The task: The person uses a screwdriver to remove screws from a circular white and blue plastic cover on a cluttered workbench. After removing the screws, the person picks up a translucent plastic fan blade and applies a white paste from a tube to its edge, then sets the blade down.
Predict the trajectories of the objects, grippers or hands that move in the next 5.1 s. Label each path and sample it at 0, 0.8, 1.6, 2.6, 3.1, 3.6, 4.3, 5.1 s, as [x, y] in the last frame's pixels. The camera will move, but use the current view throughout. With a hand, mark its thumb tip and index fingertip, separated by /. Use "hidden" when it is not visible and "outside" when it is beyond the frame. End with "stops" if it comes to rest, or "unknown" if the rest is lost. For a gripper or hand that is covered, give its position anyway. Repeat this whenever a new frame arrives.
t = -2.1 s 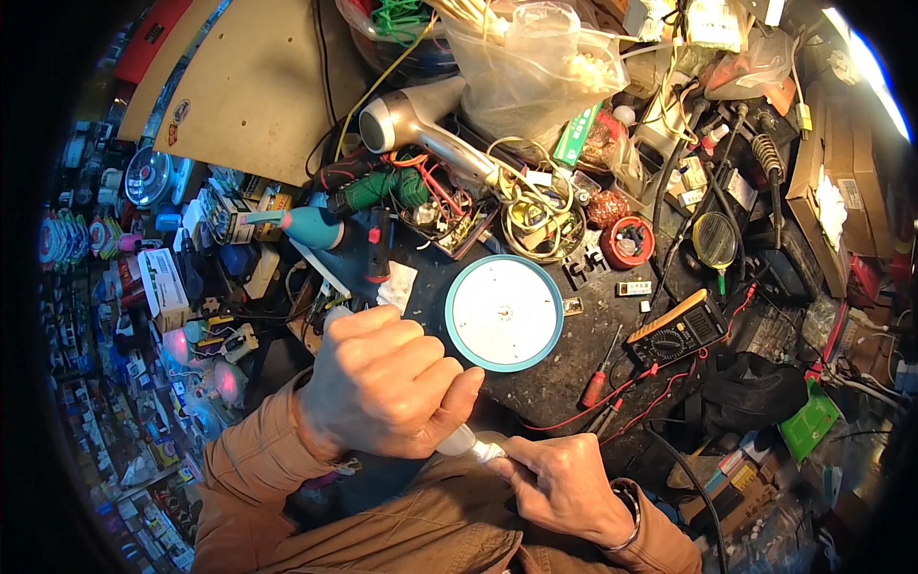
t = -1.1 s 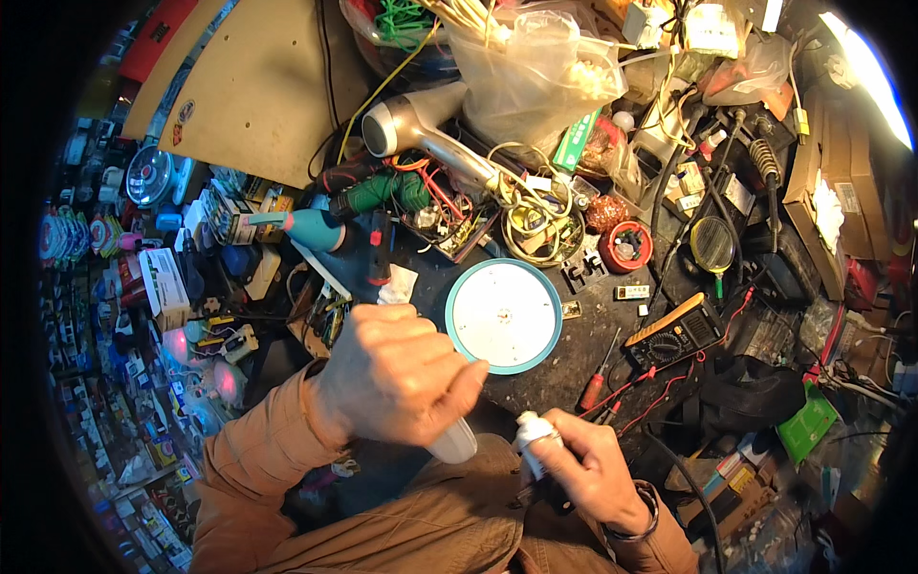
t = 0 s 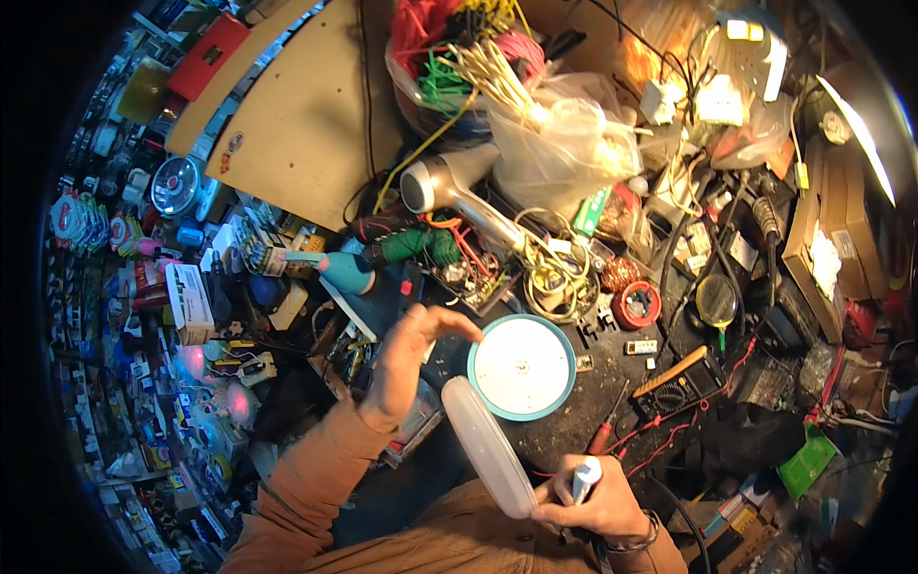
translucent round plastic cover: [488, 446] [457, 448] [419, 420] [420, 417] [423, 418] [429, 419] [437, 419] [445, 416]
white tube of paste: [584, 482] [578, 471] [521, 486] [518, 483] [517, 485] [520, 484] [525, 483] [527, 481]
left hand: [414, 301]/[477, 332] [410, 326]/[410, 379] [363, 288]/[359, 342] [363, 279]/[358, 337] [362, 284]/[359, 344] [364, 284]/[361, 352] [376, 294]/[364, 363] [394, 319]/[385, 374]
right hand: [530, 512]/[563, 505] [537, 498]/[548, 479] [515, 494]/[512, 483] [512, 490]/[514, 483] [512, 493]/[514, 484] [514, 491]/[518, 485] [520, 490]/[527, 488] [523, 486]/[530, 484]

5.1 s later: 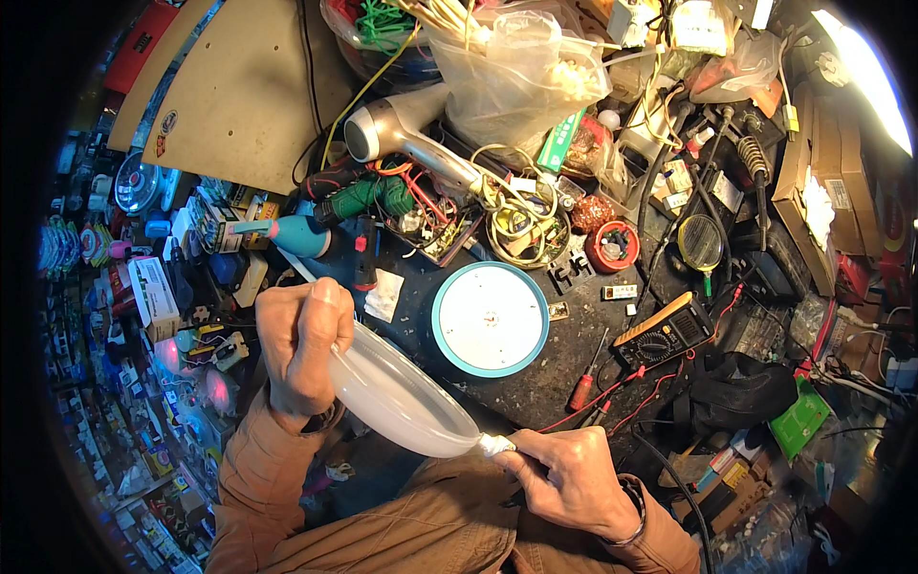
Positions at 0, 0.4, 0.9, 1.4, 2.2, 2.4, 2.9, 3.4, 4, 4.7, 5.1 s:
translucent round plastic cover: [396, 387] [395, 391] [394, 401] [406, 414] [443, 432] [451, 435] [336, 334] [432, 431] [445, 422] [452, 420] [411, 405]
white tube of paste: [502, 449] [500, 448] [497, 454] [497, 456] [502, 454] [502, 454] [500, 455] [558, 428] [540, 448] [572, 464] [568, 427]
left hand: [325, 281]/[328, 345] [343, 321]/[333, 358] [358, 353]/[342, 374] [382, 377]/[365, 390] [427, 389]/[401, 398] [435, 388]/[402, 401] [459, 391]/[406, 414] [423, 349]/[399, 378] [422, 372]/[445, 347] [376, 306]/[411, 362] [344, 297]/[358, 335]
right hand: [497, 456]/[506, 452] [497, 457]/[507, 457] [495, 464]/[503, 461] [494, 466]/[503, 463] [502, 463]/[508, 459] [499, 463]/[506, 459] [496, 464]/[507, 461] [524, 452]/[529, 436] [494, 472]/[509, 457] [516, 491]/[549, 478] [526, 453]/[538, 436]

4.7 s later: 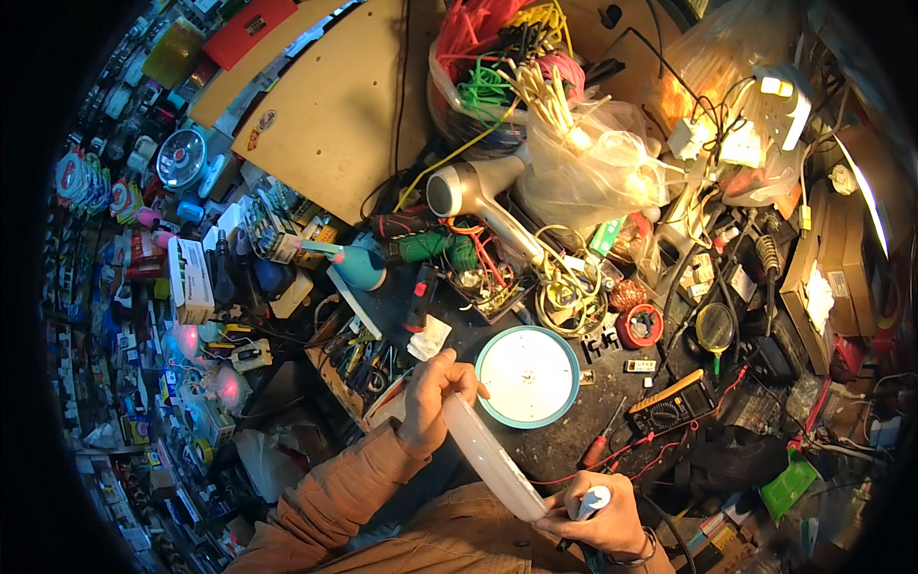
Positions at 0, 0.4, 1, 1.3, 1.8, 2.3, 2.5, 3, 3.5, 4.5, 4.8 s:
translucent round plastic cover: [493, 456] [458, 440] [426, 415] [422, 415] [415, 420] [417, 419] [423, 416] [431, 412] [433, 417] [437, 423] [442, 420]
white tube of paste: [591, 504] [593, 471] [545, 485] [534, 485] [519, 485] [520, 481] [521, 481] [524, 479] [523, 482] stops
left hand: [441, 349]/[461, 402] [415, 335]/[418, 370] [368, 302]/[373, 351] [362, 292]/[361, 344] [353, 281]/[351, 343] [357, 277]/[356, 341] [360, 275]/[359, 339] [367, 274]/[364, 337] [366, 284]/[365, 341] [357, 308]/[364, 361] [366, 323]/[383, 354]
right hand: [538, 525]/[569, 515] [556, 490]/[565, 478] [533, 493]/[524, 487] [527, 494]/[521, 492] [513, 492]/[514, 490] [516, 488]/[517, 483] [515, 489]/[518, 481] [519, 486]/[520, 482] [519, 489]/[523, 489] stops

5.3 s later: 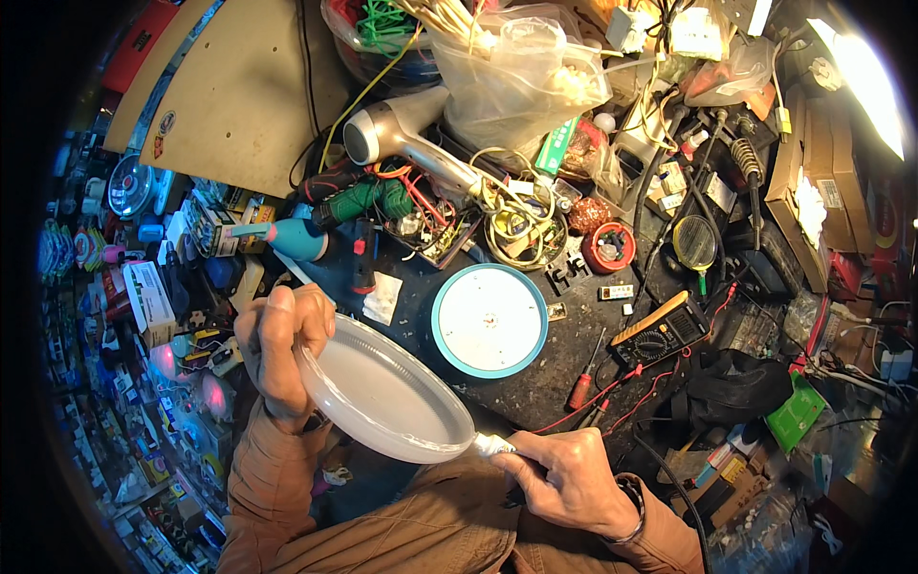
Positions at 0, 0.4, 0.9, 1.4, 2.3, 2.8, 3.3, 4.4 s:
translucent round plastic cover: [383, 387] [382, 383] [382, 384] [385, 383] [396, 383] [401, 383] [402, 370] [447, 450]
white tube of paste: [499, 449] [498, 447] [495, 448] [494, 448] [497, 451] [496, 452] [496, 452] [518, 428]
left hand: [276, 288]/[299, 351] [284, 301]/[298, 359] [301, 329]/[305, 370] [333, 361]/[322, 388] [372, 383]/[353, 394] [404, 392]/[378, 400] [428, 393]/[397, 402] [442, 376]/[419, 394]
right hand: [493, 459]/[499, 453] [492, 459]/[498, 452] [487, 458]/[496, 452] [487, 460]/[494, 453] [490, 463]/[495, 456] [490, 464]/[496, 460] [491, 464]/[499, 461] [474, 457]/[491, 440]

